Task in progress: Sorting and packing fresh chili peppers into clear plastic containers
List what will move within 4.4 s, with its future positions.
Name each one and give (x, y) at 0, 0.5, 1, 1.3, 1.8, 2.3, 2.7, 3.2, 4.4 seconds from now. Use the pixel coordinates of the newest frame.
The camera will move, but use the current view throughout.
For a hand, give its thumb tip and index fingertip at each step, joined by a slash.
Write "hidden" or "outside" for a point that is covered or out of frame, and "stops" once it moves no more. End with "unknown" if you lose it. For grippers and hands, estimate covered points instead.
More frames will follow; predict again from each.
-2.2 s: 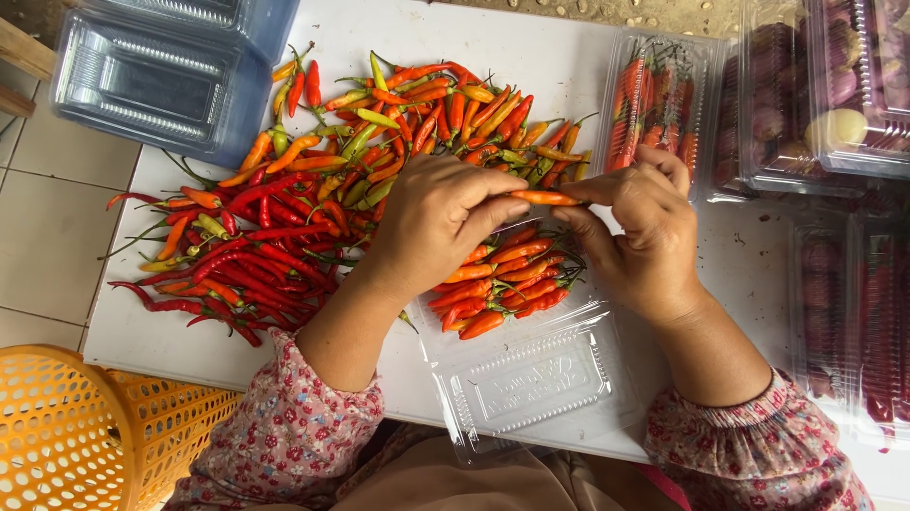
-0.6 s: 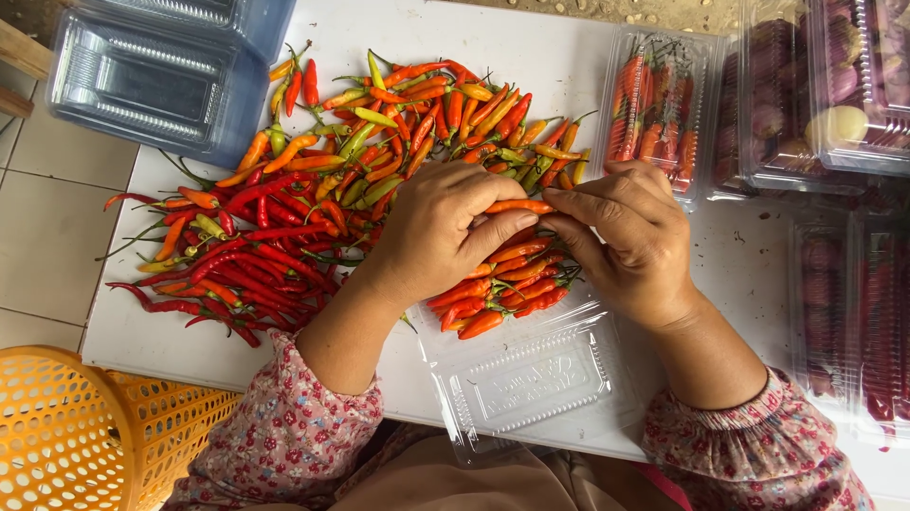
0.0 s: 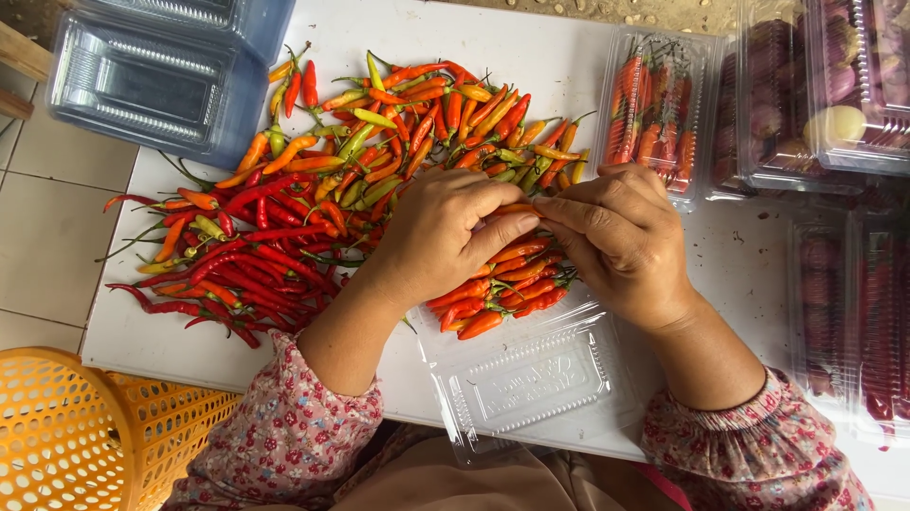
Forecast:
orange chili pepper: (518, 209) (539, 211) (516, 231) (496, 265) (462, 322) (473, 317) stops
left hand: (536, 218)/(513, 213) (533, 211)/(507, 213) (492, 168)/(500, 155) (506, 181)/(493, 183) (508, 182)/(494, 183) (493, 172)/(490, 168) (356, 95)/(361, 77) (351, 98)/(344, 74) (516, 221)/(534, 204)
right hand: (550, 220)/(541, 202) (549, 219)/(550, 202) (521, 240)/(516, 214) (492, 278)/(480, 252) (462, 333)/(454, 310) (471, 323)/(465, 302) (591, 175)/(588, 182) (579, 177)/(580, 175) (536, 220)/(550, 163)

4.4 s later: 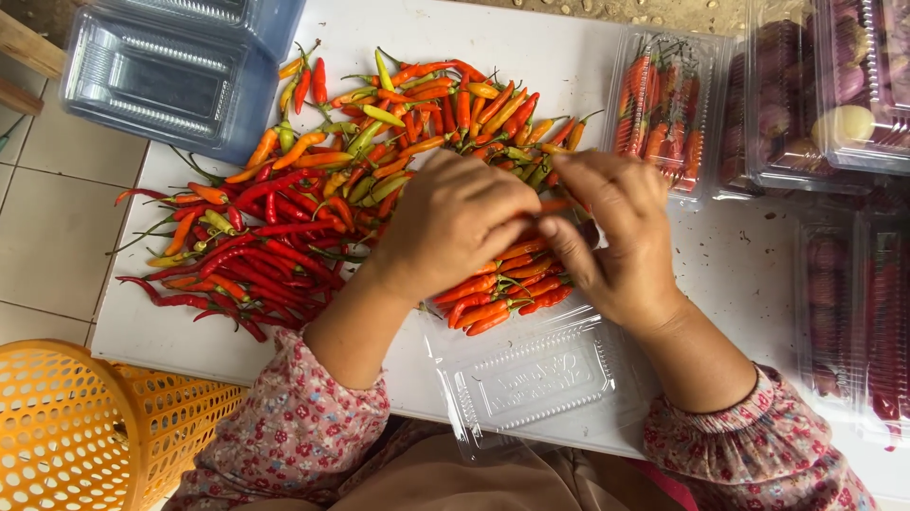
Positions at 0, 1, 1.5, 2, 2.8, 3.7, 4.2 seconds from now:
orange chili pepper: (549, 206) (542, 204) (525, 216) (519, 216) (530, 187) (528, 255) (533, 235)
left hand: (523, 219)/(542, 201) (525, 207)/(535, 187) (540, 221)/(548, 204) (548, 233)/(537, 204) (505, 189)/(502, 170) (519, 261)/(506, 257) (525, 242)/(518, 239)
right hand: (544, 217)/(559, 161) (556, 213)/(560, 190) (532, 256)/(528, 224) (538, 233)/(543, 212) (569, 193)/(577, 185) (570, 254)/(563, 247) (580, 228)/(561, 216)

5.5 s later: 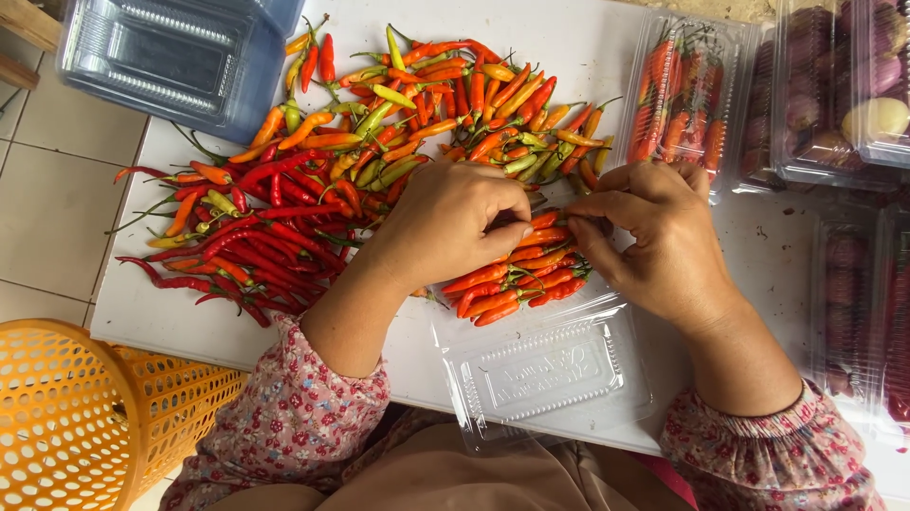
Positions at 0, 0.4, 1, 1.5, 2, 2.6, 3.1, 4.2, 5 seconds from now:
clear plastic clamshell container: (528, 322) (528, 322) (528, 322) (528, 322) (523, 325) (533, 319) (554, 305) (574, 279) (671, 151)
left hand: (526, 223)/(519, 224) (519, 222)/(513, 227) (540, 232)/(521, 222) (519, 205)/(508, 206) (521, 212)/(519, 207) (530, 212)/(514, 212) (532, 277)/(514, 242) (545, 239)/(547, 176) (622, 100)/(599, 13)
right hand: (572, 225)/(568, 206) (562, 233)/(557, 219) (562, 227)/(565, 216) (608, 302)/(639, 295) (664, 382)/(626, 358) (664, 337)/(636, 325) (662, 293)/(658, 302) (682, 301)/(691, 334) (710, 252)/(708, 210)

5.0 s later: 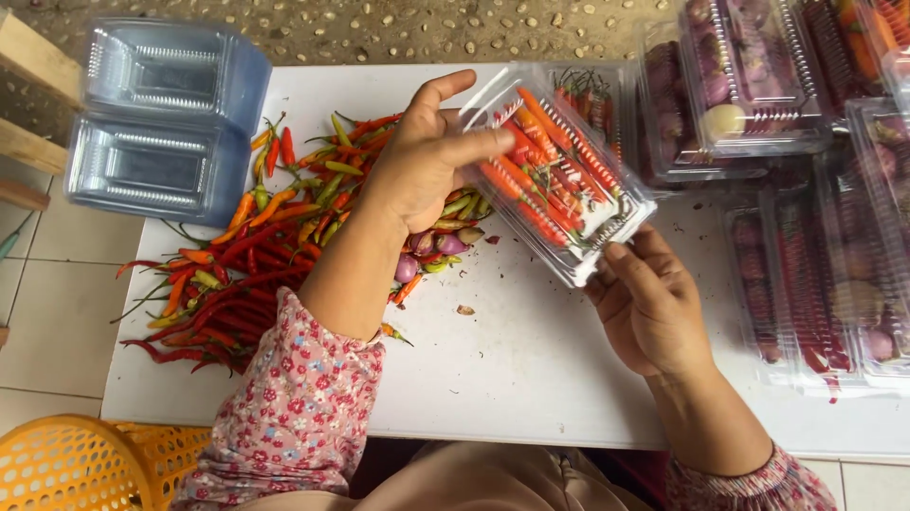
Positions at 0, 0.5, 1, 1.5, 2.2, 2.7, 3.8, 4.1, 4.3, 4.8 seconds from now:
clear plastic clamshell container: (552, 173) (574, 138) (588, 125) (596, 123) (589, 117) stops
clear plastic clamshell container: hidden hidden hidden hidden hidden hidden (137, 119) (141, 115) (125, 104) (79, 103)
left hand: (504, 141)/(480, 78) (552, 67)/(529, 52) (574, 51)/(540, 24) (584, 40)/(571, 35) (578, 19)/(550, 4) (390, 45)/(410, 74) (225, 173)/(207, 163) (206, 155)/(216, 163) (163, 147)/(171, 155) (153, 151)/(149, 152)
right hand: (612, 248)/(606, 214) (643, 213)/(630, 212) (640, 200)/(637, 202) (646, 195)/(645, 198) (686, 198)/(670, 225) (524, 254)/(506, 258) (234, 190)/(238, 171) (251, 182)/(247, 175) (245, 175)/(245, 169) (188, 138)/(198, 116)

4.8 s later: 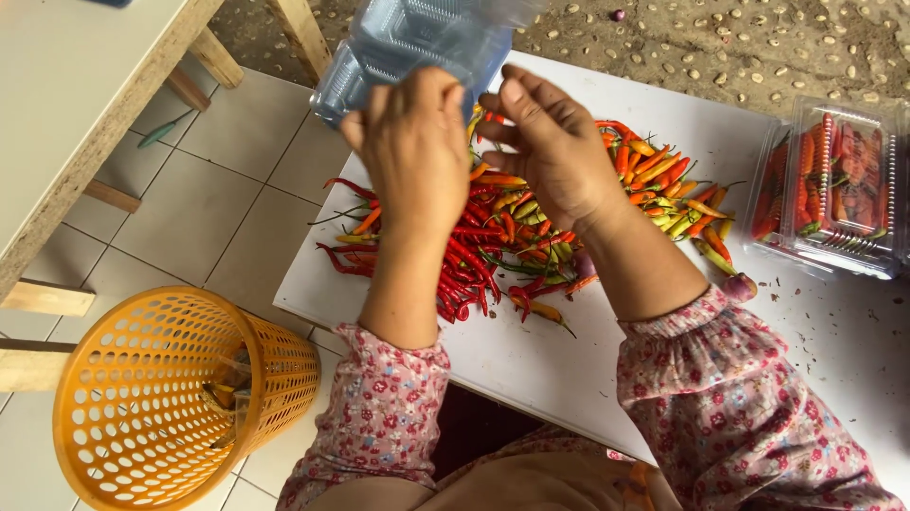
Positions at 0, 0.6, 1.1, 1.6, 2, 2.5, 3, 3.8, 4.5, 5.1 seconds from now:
clear plastic clamshell container: (441, 35) (485, 64) (507, 95) (587, 113) (679, 161) (674, 333) (626, 372) stops
left hand: (457, 92)/(454, 92) (539, 144)/(541, 131) (563, 190)/(560, 162) (582, 213)/(597, 200) (640, 126)/(616, 90) (615, 222)/(623, 211) (587, 303)/(588, 287) (641, 177)/(617, 181) (606, 172)/(601, 178) (628, 187)/(618, 176)
right hand: (509, 91)/(496, 74) (548, 123)/(528, 94) (575, 149)/(546, 123) (625, 163)/(580, 150) (729, 191)/(715, 216) (733, 258)/(722, 230) (667, 320)/(654, 298) (621, 275)/(627, 255) (625, 274)/(622, 259) (601, 296)/(600, 274)

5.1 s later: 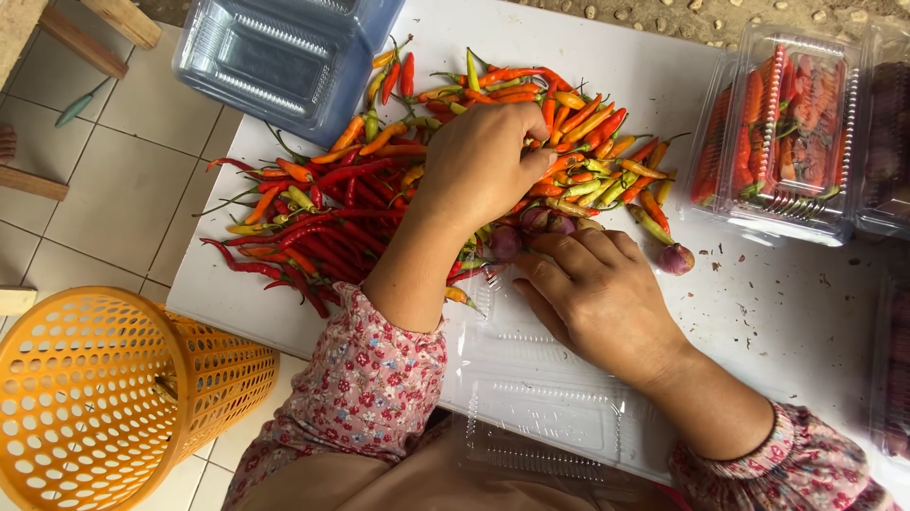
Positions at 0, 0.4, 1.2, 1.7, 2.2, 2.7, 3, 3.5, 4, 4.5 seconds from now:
red-orange chili pepper with green stem: (604, 126) (604, 126) (604, 126) (604, 126) (604, 126) (606, 143) (636, 144) (677, 201) (634, 192) (647, 169)
left hand: (551, 151)/(541, 138) (560, 163)/(548, 166) (556, 168)/(552, 146) (546, 146)/(546, 157) (561, 157)/(548, 160) (573, 161)/(568, 160) (597, 156)/(579, 153) (641, 257)/(603, 192) (622, 210)/(629, 182) (637, 182)/(638, 173)
right hand: (519, 282)/(518, 257) (522, 279)/(518, 257) (549, 261)/(550, 242) (546, 264)/(551, 237) (552, 255)/(557, 233) (550, 256)/(552, 233) (596, 210)/(615, 171) (653, 211)/(647, 190) (631, 210)/(647, 194) (656, 193)/(666, 178)

